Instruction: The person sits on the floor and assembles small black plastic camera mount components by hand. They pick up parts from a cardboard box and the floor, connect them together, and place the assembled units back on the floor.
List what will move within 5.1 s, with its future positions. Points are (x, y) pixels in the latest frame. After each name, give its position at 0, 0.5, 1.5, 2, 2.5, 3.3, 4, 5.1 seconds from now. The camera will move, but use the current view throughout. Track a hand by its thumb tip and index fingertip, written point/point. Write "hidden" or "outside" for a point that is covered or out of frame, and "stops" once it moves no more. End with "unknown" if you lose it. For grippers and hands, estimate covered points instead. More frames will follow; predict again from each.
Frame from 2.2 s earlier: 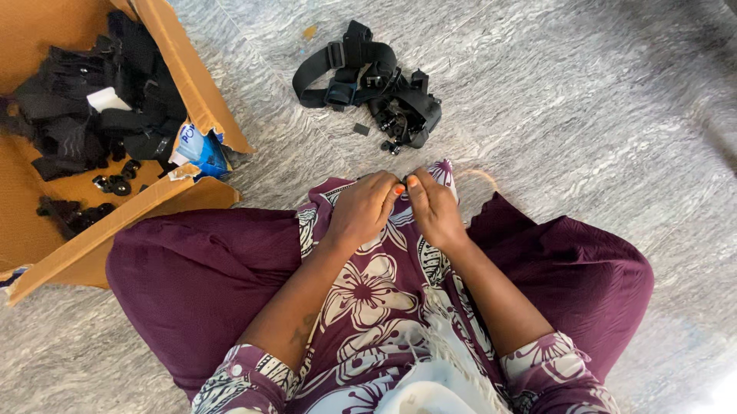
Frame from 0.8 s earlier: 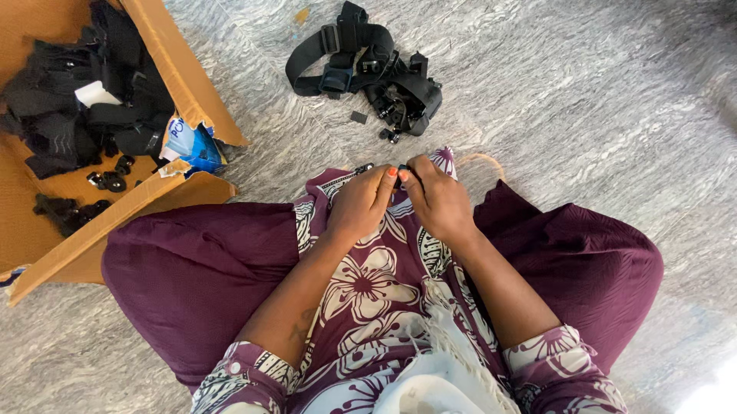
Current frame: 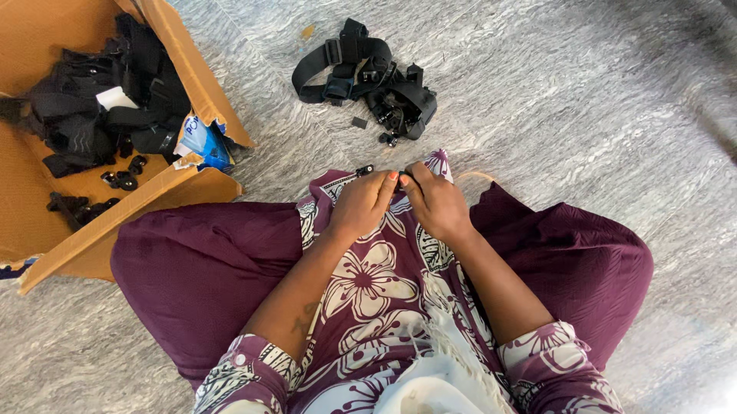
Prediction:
right hand: (405, 178)/(413, 180) (412, 169)/(411, 174) (401, 182)/(409, 178) (411, 173)/(410, 180) (416, 168)/(411, 199) (404, 181)/(408, 182) (403, 179)/(408, 169) (413, 174)/(407, 196)

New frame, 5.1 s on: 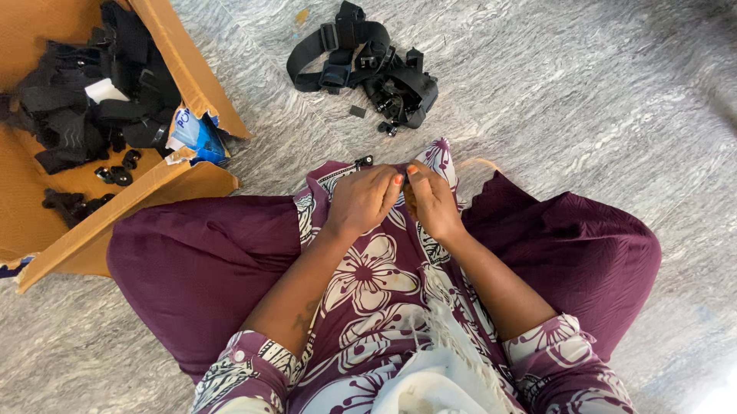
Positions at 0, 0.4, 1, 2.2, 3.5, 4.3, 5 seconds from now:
small black plastic camera mount: (404, 174) (401, 162) (401, 166) (404, 165) (400, 159) (401, 169) (401, 167)
right hand: (415, 165)/(409, 188) (408, 167)/(411, 162) (405, 167)/(409, 166) (408, 163)/(415, 168) (412, 162)/(410, 168) (405, 165)/(412, 166) (406, 163)/(408, 158)

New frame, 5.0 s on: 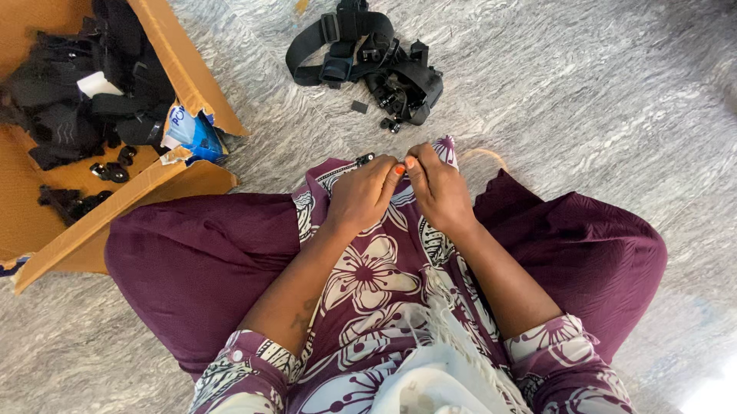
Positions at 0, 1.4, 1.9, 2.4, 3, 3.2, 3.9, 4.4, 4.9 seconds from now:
right hand: (409, 161)/(411, 155) (421, 153)/(414, 181) (403, 165)/(411, 165) (417, 155)/(410, 169) (419, 150)/(409, 181) (414, 156)/(409, 166) (421, 153)/(412, 186) (407, 163)/(411, 168) (415, 158)/(411, 167)

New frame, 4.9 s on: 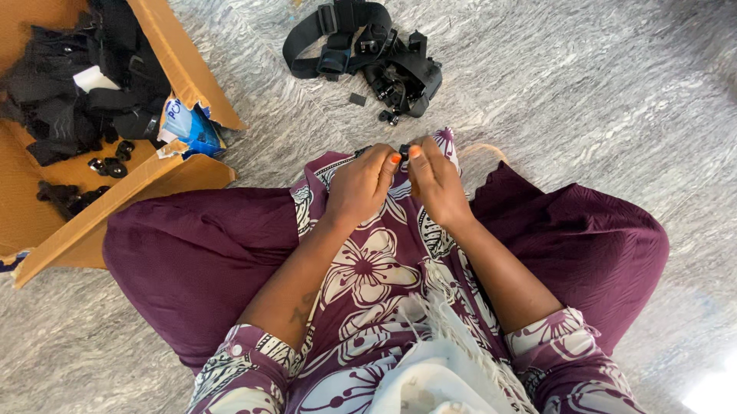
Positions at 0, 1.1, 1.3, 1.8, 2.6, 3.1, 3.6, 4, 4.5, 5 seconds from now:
small black plastic camera mount: (404, 152) (190, 156) (135, 157) stops
small black plastic camera mount with metal nut: (362, 151) (362, 151) (362, 151) (372, 152) (387, 153) (399, 153) (403, 152) (405, 159) (408, 161) (406, 150)
left hand: (396, 158)/(393, 157) (188, 108)/(229, 66) (343, 116)/(341, 98) (367, 176)/(382, 158) (386, 156)/(388, 139) (392, 159)/(397, 137) (390, 142)/(390, 136) (399, 165)/(403, 143) (401, 165)/(405, 146) (399, 163)/(403, 136)
right hand: (415, 149)/(411, 158) (417, 150)/(397, 179) (421, 150)/(404, 171) (414, 156)/(406, 167) (395, 171)/(388, 166) (399, 173)/(396, 162) (400, 168)/(403, 163) (401, 170)/(396, 170) (401, 180)/(395, 179) (408, 170)/(402, 177)

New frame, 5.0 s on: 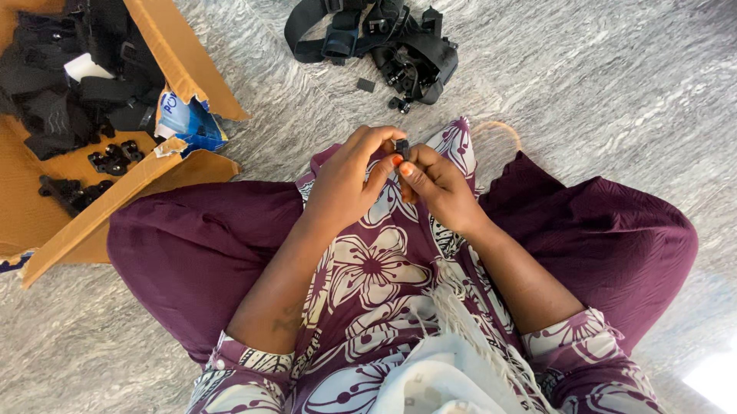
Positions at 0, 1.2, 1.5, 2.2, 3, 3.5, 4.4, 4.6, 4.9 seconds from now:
left hand: (396, 161)/(400, 132) (395, 159)/(400, 132) (396, 154)/(401, 137) (393, 145)/(402, 135) (391, 152)/(393, 156) (398, 152)/(405, 135) (394, 153)/(399, 150) (393, 151)/(396, 151) (389, 146)/(396, 135)
right hand: (407, 167)/(401, 173) (406, 158)/(404, 166) (401, 170)/(398, 169) (401, 166)/(409, 168) (395, 177)/(409, 163) (406, 167)/(415, 166) (397, 175)/(414, 167) (396, 174)/(416, 168) (402, 170)/(417, 165)

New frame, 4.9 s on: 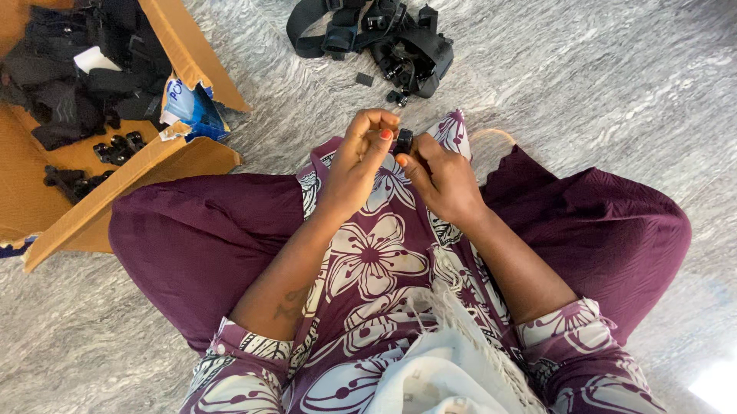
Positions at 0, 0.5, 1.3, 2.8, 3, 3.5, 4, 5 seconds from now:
small black plastic camera mount with metal nut: (402, 141) (405, 138) (399, 144) (411, 137) (407, 136) (259, 54) hidden hidden
small black plastic mount clip: (396, 98) (396, 98) (396, 98) (396, 98) (396, 98) (396, 98) (396, 98) (380, 107)
left hand: (388, 135)/(395, 124) (402, 144)/(405, 125) (394, 143)/(396, 128) (405, 147)/(410, 122) (400, 143)/(402, 123) (240, 82)/(254, 67) (331, 99)/(334, 83) (372, 120)/(364, 112)
right hand: (401, 159)/(415, 154) (406, 158)/(405, 163) (400, 161)/(406, 154) (420, 141)/(422, 153) (414, 146)/(414, 155) (398, 161)/(398, 165) (398, 151)/(405, 144) (390, 127)/(382, 103)

